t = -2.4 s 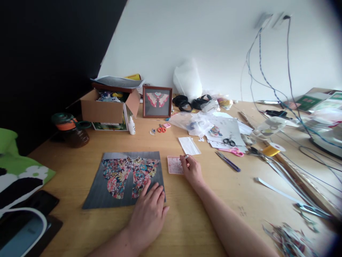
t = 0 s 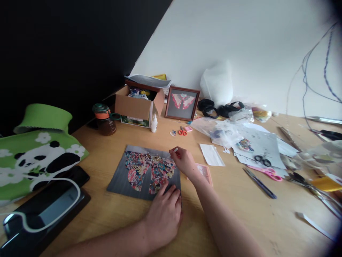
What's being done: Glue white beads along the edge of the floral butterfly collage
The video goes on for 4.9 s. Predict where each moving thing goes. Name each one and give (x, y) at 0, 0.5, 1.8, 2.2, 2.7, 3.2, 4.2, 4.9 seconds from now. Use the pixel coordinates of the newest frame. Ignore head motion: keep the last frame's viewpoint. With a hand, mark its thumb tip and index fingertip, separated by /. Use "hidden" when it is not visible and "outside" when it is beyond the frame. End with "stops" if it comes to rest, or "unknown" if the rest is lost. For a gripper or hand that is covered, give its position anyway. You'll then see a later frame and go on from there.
white bead picker pen: (175, 151) (174, 152) (173, 152) (174, 151) (175, 151) (173, 151) (186, 147) hidden
right hand: (170, 151)/(171, 156) (169, 152)/(169, 157) (169, 152)/(169, 157) (171, 151)/(172, 158) (172, 150)/(172, 157) (170, 151)/(170, 157) (184, 146)/(185, 153) (209, 163)/(208, 168)

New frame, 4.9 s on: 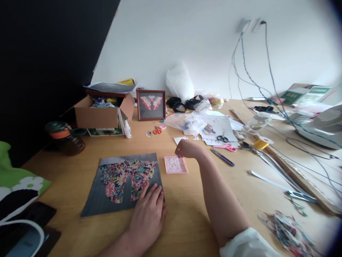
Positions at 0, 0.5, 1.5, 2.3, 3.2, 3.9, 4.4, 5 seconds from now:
right hand: (181, 153)/(181, 159) (181, 154)/(180, 159) (180, 154)/(178, 159) (179, 153)/(178, 159) (150, 152)/(150, 154) (149, 154)/(149, 156) stops

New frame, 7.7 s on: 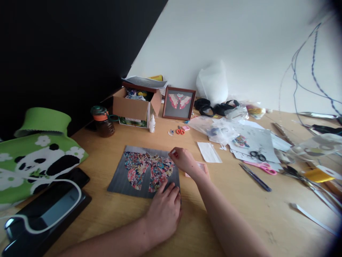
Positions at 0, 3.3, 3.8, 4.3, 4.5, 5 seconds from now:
white bead picker pen: (174, 152) hidden hidden (217, 190) (220, 149) (191, 183)
left hand: (184, 208)/(180, 195) (187, 215)/(180, 209) (187, 215)/(181, 207) (187, 214)/(179, 210) (187, 214)/(181, 207) (198, 237)/(189, 226)

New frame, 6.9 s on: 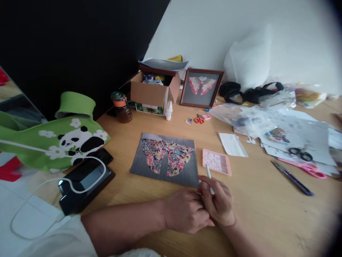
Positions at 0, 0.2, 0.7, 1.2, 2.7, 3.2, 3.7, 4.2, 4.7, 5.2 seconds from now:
left hand: (216, 225)/(206, 216) (217, 228)/(204, 217) (220, 234)/(205, 224) (221, 240)/(201, 226) (216, 237)/(197, 226) (217, 253)/(194, 231) (212, 244)/(208, 237) (218, 241)/(199, 229) (219, 243)/(198, 227) (212, 245)/(193, 228)

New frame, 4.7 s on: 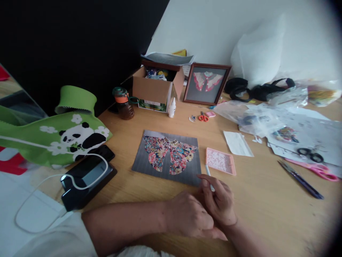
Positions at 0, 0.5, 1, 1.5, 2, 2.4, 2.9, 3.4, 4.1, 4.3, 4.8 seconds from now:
white bead picker pen: (209, 177) (210, 178) (213, 175) (223, 170) (264, 146) (249, 154) (247, 154) (245, 154) (244, 153) (244, 154) (248, 155)
left hand: (222, 244)/(200, 226) (215, 245)/(195, 227) (208, 233)/(218, 234) (214, 228)/(216, 225) (225, 245)/(205, 224) (225, 235)/(203, 225) (221, 227)/(202, 223) (221, 225)/(201, 221) (222, 226)/(200, 222) (222, 227)/(201, 221) (214, 227)/(198, 220)
right hand: (203, 182)/(197, 178) (204, 181)/(198, 177) (208, 180)/(201, 175) (213, 177)/(210, 167) (262, 143)/(243, 145) (245, 151)/(237, 160) (243, 150)/(238, 161) (241, 150)/(237, 161) (240, 150)/(235, 160) (241, 150)/(236, 160) (244, 151)/(235, 158)

